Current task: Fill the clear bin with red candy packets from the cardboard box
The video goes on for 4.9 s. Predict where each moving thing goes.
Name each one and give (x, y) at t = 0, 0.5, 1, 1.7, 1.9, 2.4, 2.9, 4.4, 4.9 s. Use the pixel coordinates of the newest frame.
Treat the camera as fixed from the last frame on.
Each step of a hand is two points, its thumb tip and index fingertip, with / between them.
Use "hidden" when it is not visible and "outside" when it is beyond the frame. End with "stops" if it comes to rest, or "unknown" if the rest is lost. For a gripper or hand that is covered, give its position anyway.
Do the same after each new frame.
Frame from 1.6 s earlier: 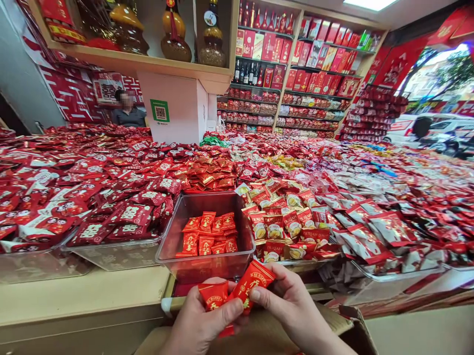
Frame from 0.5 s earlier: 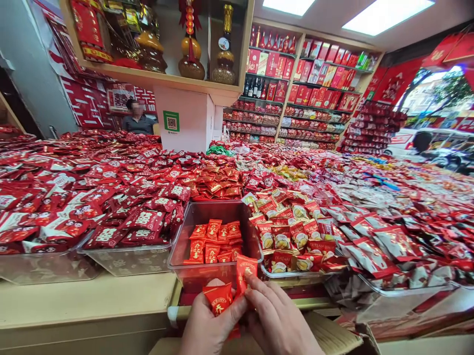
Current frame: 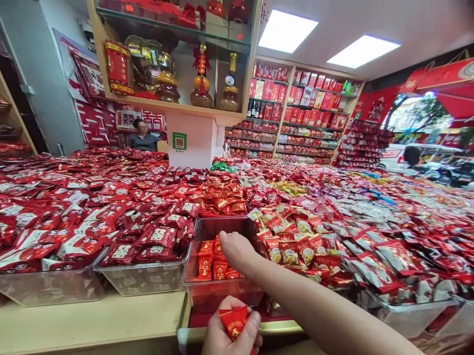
red candy packet with gold lettering: (240, 320) (239, 322) (239, 323) (256, 305) (265, 313) (260, 269) (226, 252) hidden hidden
right hand: (232, 244)/(225, 243) (230, 253)/(233, 251) (235, 258)/(236, 263) (269, 297)/(271, 301) (266, 303)/(267, 292) (259, 267)/(265, 252) (219, 247)/(221, 248) (231, 282)/(222, 281) (233, 272)/(219, 274)

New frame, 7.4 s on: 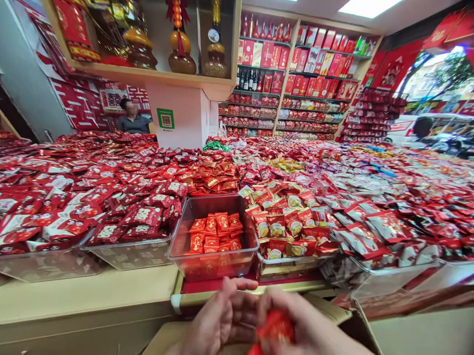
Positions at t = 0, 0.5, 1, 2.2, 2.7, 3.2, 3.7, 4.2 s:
red candy packet with gold lettering: (274, 330) (267, 293) (258, 298) (243, 262) (210, 237) (193, 224) stops
red candy packet with gold lettering: hidden (241, 310) (229, 301) (222, 310) (225, 305) (231, 310) (242, 323) (242, 321)
left hand: (230, 279)/(259, 291) (258, 307)/(251, 268) (255, 299)/(243, 271) (222, 271)/(232, 275) (224, 280)/(239, 289) (244, 297)/(248, 298) (257, 327)/(256, 310) (255, 326)/(256, 308)
right hand: (257, 334)/(252, 326) (263, 256)/(260, 257) (253, 299)/(261, 261) (246, 262)/(258, 260) unknown

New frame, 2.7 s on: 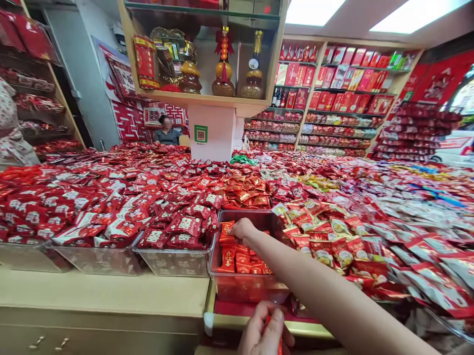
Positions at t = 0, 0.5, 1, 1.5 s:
red candy packet with gold lettering: (251, 251) (228, 235) stops
red candy packet with gold lettering: (274, 333) (280, 341) outside outside
left hand: (275, 304)/(284, 316) (297, 328)/(295, 330) outside/(307, 348) outside/(308, 346)

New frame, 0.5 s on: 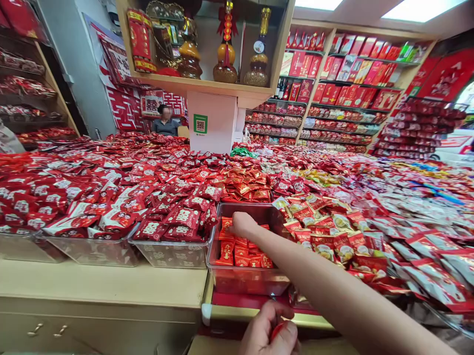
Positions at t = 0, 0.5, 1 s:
red candy packet with gold lettering: (278, 332) (290, 350) (291, 348)
left hand: (297, 321)/(293, 321) outside/(305, 338) outside/(306, 337)
right hand: (232, 229)/(235, 222) (266, 269)/(263, 273) (266, 266)/(261, 268)

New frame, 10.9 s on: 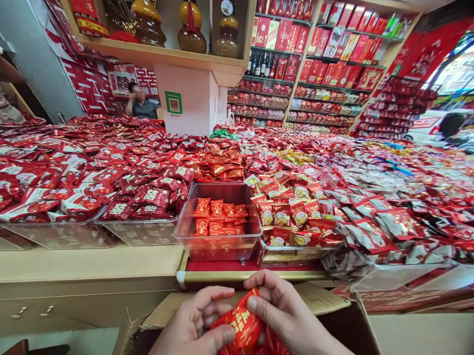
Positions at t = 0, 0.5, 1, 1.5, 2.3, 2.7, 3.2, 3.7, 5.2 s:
red candy packet with gold lettering: (240, 323) (249, 258) (258, 211) hidden hidden hidden hidden hidden hidden
left hand: (238, 327)/(235, 297) (230, 277)/(230, 250) (241, 226)/(244, 224) (254, 240)/(243, 241) (253, 231)/(252, 230) unknown
right hand: (247, 298)/(245, 293) (253, 257)/(256, 259) (266, 222)/(258, 223) (243, 196)/(239, 195) (238, 205)/(233, 204) unknown

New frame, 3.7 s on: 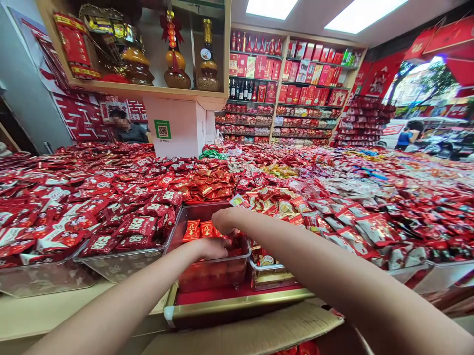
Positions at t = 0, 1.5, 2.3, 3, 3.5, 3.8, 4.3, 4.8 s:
red and cream snack packet: hidden (312, 284) (312, 284) (307, 289) (298, 290) (317, 286) (355, 231) (336, 207)
left hand: (235, 255)/(234, 253) (222, 200)/(213, 204) (244, 189)/(242, 194) (248, 188)/(239, 184) unknown
right hand: (226, 231)/(220, 232) (303, 243)/(298, 248) (329, 241)/(322, 242) (314, 298)/(312, 295) (308, 296)/(301, 293) (332, 300)/(313, 284) (349, 222)/(339, 226) (337, 208)/(333, 207)

